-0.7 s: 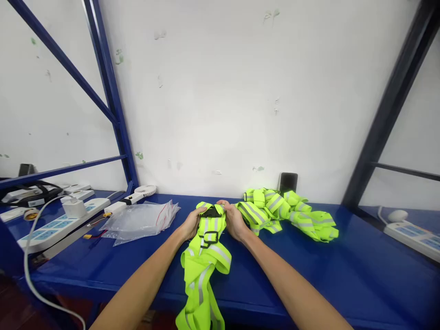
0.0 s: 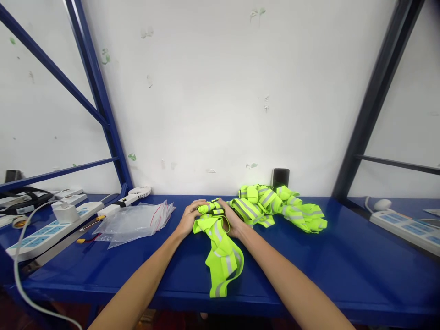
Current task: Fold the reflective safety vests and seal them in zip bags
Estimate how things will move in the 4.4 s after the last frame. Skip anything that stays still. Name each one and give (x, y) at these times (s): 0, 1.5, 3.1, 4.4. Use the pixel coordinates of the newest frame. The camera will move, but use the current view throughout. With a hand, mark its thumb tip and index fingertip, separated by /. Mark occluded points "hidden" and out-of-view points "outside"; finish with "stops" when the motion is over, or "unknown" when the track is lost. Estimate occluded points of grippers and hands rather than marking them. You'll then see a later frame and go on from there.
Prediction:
neon yellow reflective vest: (219, 243) (206, 227) (205, 221) (211, 209)
left hand: (203, 211)/(207, 206) (206, 212)/(206, 199) (205, 218)/(200, 201) (202, 202)/(210, 202)

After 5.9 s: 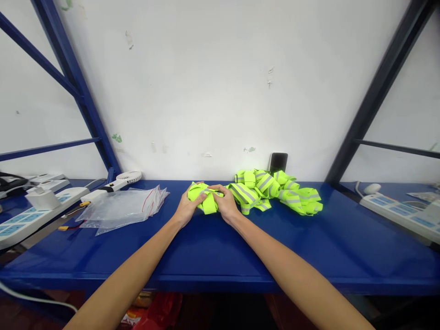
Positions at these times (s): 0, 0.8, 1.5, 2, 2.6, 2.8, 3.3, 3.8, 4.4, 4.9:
neon yellow reflective vest: (205, 198) (207, 197) (203, 206) (201, 202) (208, 202) (205, 201) (213, 200) (213, 199) (214, 207) (218, 203)
clear zip bag: (126, 206) (126, 206) (134, 206) (160, 194) (174, 193) (176, 194) (178, 192) (187, 193) (191, 197) (197, 197)
left hand: (205, 194)/(203, 182) (201, 187)/(204, 185) (145, 215)/(149, 185) (186, 215)/(194, 186) (195, 211)/(209, 185) (195, 211)/(205, 177) (210, 211)/(214, 186) (211, 214)/(219, 188) (219, 224)/(222, 190) (217, 217)/(224, 188)
right hand: (209, 193)/(207, 189) (210, 188)/(215, 196) (208, 197)/(212, 192) (207, 193)/(211, 190) (207, 192)/(214, 188) (207, 193)/(211, 187) (214, 186)/(219, 185) (215, 189)/(218, 187) (220, 189)/(221, 192) unknown

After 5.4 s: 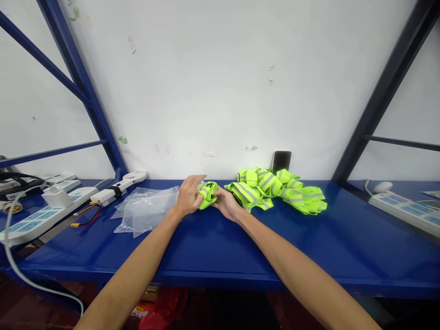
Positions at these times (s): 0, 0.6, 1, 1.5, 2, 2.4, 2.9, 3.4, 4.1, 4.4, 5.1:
neon yellow reflective vest: (208, 194) (208, 190) (209, 190) (208, 190) (208, 188) (206, 192) (189, 203) (181, 220) stops
clear zip bag: (203, 191) (203, 188) (204, 189) (205, 189) (209, 191) (211, 196) (195, 203) (189, 217) stops
left hand: (201, 193)/(206, 177) (200, 188)/(199, 188) (202, 195)/(195, 200) (200, 197)/(197, 202) (207, 200)/(206, 205) (209, 196)/(207, 202) (180, 175)/(184, 183) (199, 194)/(201, 197) (196, 192)/(194, 198) (193, 191)/(192, 196) (199, 193)/(194, 197)
right hand: (212, 194)/(208, 187) (211, 192)/(212, 184) (212, 191)/(212, 186) (209, 197)/(214, 186) (212, 196)/(217, 190) (221, 189)/(223, 186) (211, 188)/(216, 190) (204, 206)/(201, 197) (205, 208)/(206, 216) (202, 209)/(206, 211) (201, 205)/(203, 211)

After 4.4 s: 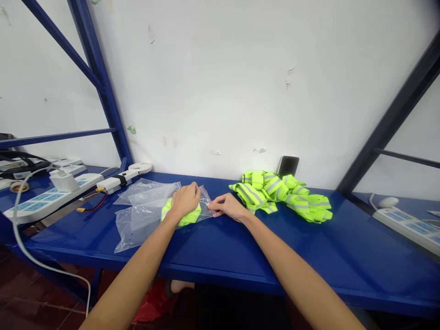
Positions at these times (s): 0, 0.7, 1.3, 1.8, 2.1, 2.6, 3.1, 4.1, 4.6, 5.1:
right hand: (207, 206)/(210, 209) (205, 201)/(208, 208) (207, 203)/(207, 208) (207, 201)/(207, 206) (208, 202)/(207, 206) (207, 202)/(207, 208) (207, 198)/(205, 201) stops

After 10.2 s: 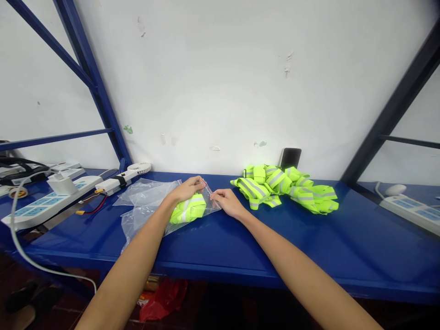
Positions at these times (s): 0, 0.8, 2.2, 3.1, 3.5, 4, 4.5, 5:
neon yellow reflective vest: (188, 209) (189, 209) (189, 208) (187, 207) (170, 150) (170, 173) stops
clear zip bag: (194, 206) (194, 207) (193, 206) (191, 203) (174, 149) (174, 174) stops
neon yellow reflective vest: (255, 192) (255, 192) (255, 192) (255, 192) (255, 192) (255, 192) (255, 192) (240, 186)
left hand: (208, 185)/(206, 188) (208, 185)/(206, 188) (208, 186)/(206, 188) (182, 166)/(185, 166) (176, 184)/(173, 185) (174, 181)/(171, 186) (185, 181)/(183, 188) (193, 186)/(187, 194)
right hand: (212, 196)/(212, 203) (213, 196)/(212, 203) (211, 195)/(214, 205) (205, 180)/(209, 192) (195, 131)/(189, 143) (179, 248)/(161, 248) unknown

